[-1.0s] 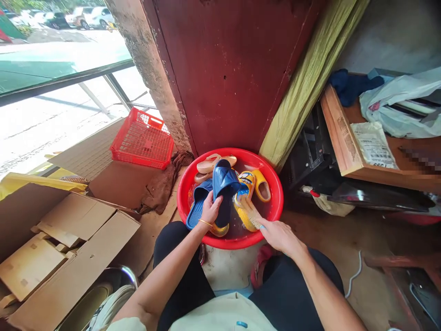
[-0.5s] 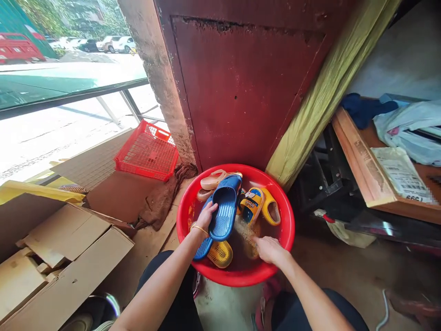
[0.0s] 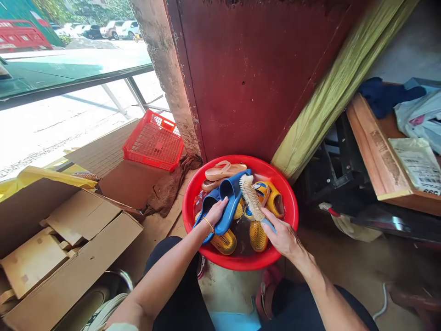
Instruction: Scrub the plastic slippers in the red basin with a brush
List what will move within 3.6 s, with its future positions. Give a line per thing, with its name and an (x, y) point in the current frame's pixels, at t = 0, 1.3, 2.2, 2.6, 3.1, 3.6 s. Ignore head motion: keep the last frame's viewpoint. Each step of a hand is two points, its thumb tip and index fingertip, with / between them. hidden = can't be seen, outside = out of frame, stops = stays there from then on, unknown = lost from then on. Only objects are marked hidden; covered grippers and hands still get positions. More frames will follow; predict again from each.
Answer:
scrub brush with blue handle: (252, 200) (230, 210) (278, 183) (250, 195) (243, 199) (236, 199)
blue slide slipper: (231, 198) hidden (254, 215) stops
blue slide slipper: (207, 210) (207, 210) (207, 210) (205, 215) (194, 217) (197, 213)
right hand: (265, 225)/(260, 209) (253, 227)/(243, 215) (276, 206)/(279, 195) (256, 220)/(253, 206) (251, 217)/(248, 204) (249, 218)/(242, 207)

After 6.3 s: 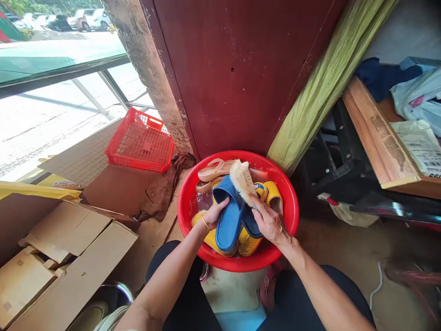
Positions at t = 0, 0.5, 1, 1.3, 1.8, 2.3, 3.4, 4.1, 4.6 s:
scrub brush with blue handle: (245, 184) (244, 183) (282, 170) (281, 175) (244, 181) (244, 176) (298, 164) (257, 179) (253, 180)
blue slide slipper: (252, 221) (252, 221) (252, 221) (252, 221) (241, 199) (252, 178) stops
blue slide slipper: hidden (231, 195) (239, 190) (255, 194) (254, 202) stops
yellow child's slipper with teal insole: hidden hidden hidden hidden (222, 198) (222, 198) (219, 200) (227, 210) (219, 209)
right hand: (260, 208)/(255, 192) (263, 207)/(254, 195) (273, 199)/(279, 183) (272, 203)/(280, 185) (254, 210)/(250, 192) (251, 202)/(252, 182) (286, 191)/(295, 178) (262, 202)/(265, 186) (257, 204)/(260, 191)

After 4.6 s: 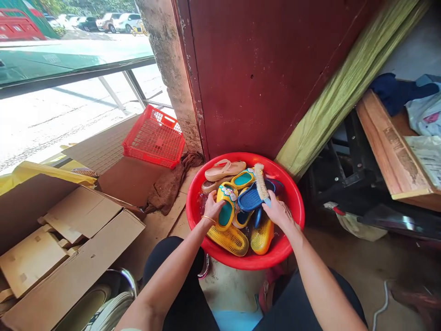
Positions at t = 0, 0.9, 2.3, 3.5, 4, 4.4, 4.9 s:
scrub brush with blue handle: (261, 182) (228, 218) (274, 176) (260, 185) (259, 186) (251, 196) (243, 209)
yellow child's slipper with teal insole: (225, 206) (215, 193) (237, 199) (276, 201) stops
yellow child's slipper with blue insole: (229, 239) (229, 239) (229, 239) (229, 239) (229, 239) (229, 239) (224, 228)
left hand: (225, 201)/(219, 192) (222, 194)/(212, 185) (230, 186)/(241, 194) unknown
right hand: (263, 205)/(267, 193) (243, 237)/(235, 219) (281, 200)/(280, 186) (271, 207)/(269, 193) (272, 208)/(270, 194) (267, 216)/(262, 202) (258, 225)/(253, 213)

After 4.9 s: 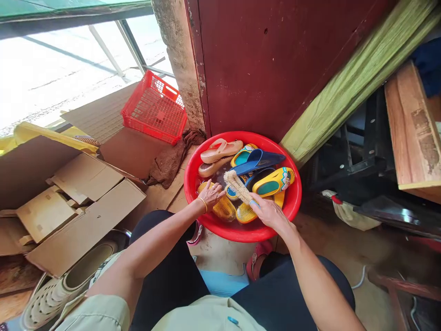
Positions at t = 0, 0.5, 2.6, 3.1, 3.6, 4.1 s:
scrub brush with blue handle: (240, 188) hidden (232, 192) (231, 203) (310, 161) (270, 170)
yellow child's slipper with blue insole: (219, 204) (220, 210) (219, 177) (218, 170) (257, 157) (257, 164)
left hand: (215, 203)/(226, 193) (214, 202)/(220, 198) (209, 165)/(214, 163) (212, 166)/(214, 162) (256, 161)/(256, 149) (223, 169)/(220, 158)

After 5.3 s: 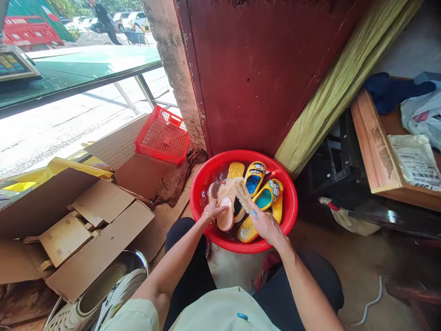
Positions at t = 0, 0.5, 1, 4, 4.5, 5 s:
scrub brush with blue handle: (244, 198) (233, 224) hidden (233, 195) (234, 201) (229, 202)
left hand: (228, 207)/(221, 204) (229, 203)/(222, 196) (231, 204)/(219, 191) (224, 213)/(219, 195) (223, 214)/(218, 196) (224, 217)/(218, 202)
right hand: (254, 216)/(251, 200) (241, 235)/(236, 221) unknown

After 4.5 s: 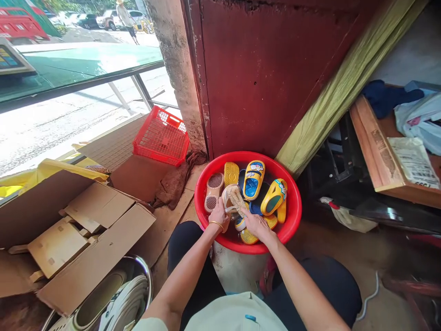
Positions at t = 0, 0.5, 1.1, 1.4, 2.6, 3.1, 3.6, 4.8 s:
scrub brush with blue handle: (238, 202) (233, 204) (232, 200) (245, 193) (239, 227) (245, 200) (239, 197) (286, 192)
beige flip-flop: (230, 200) (228, 209) (229, 207) (232, 204) hidden hidden (220, 202) (266, 186)
left hand: (227, 216)/(222, 198) (228, 219)/(220, 204) (226, 216)/(226, 206) (226, 215)/(225, 205) unknown
right hand: (247, 220)/(241, 209) (241, 220)/(235, 214) (242, 216)/(235, 206) (249, 209)/(245, 199) (254, 247)/(245, 231) (251, 220)/(247, 207) (244, 217)/(241, 203) (284, 216)/(284, 202)

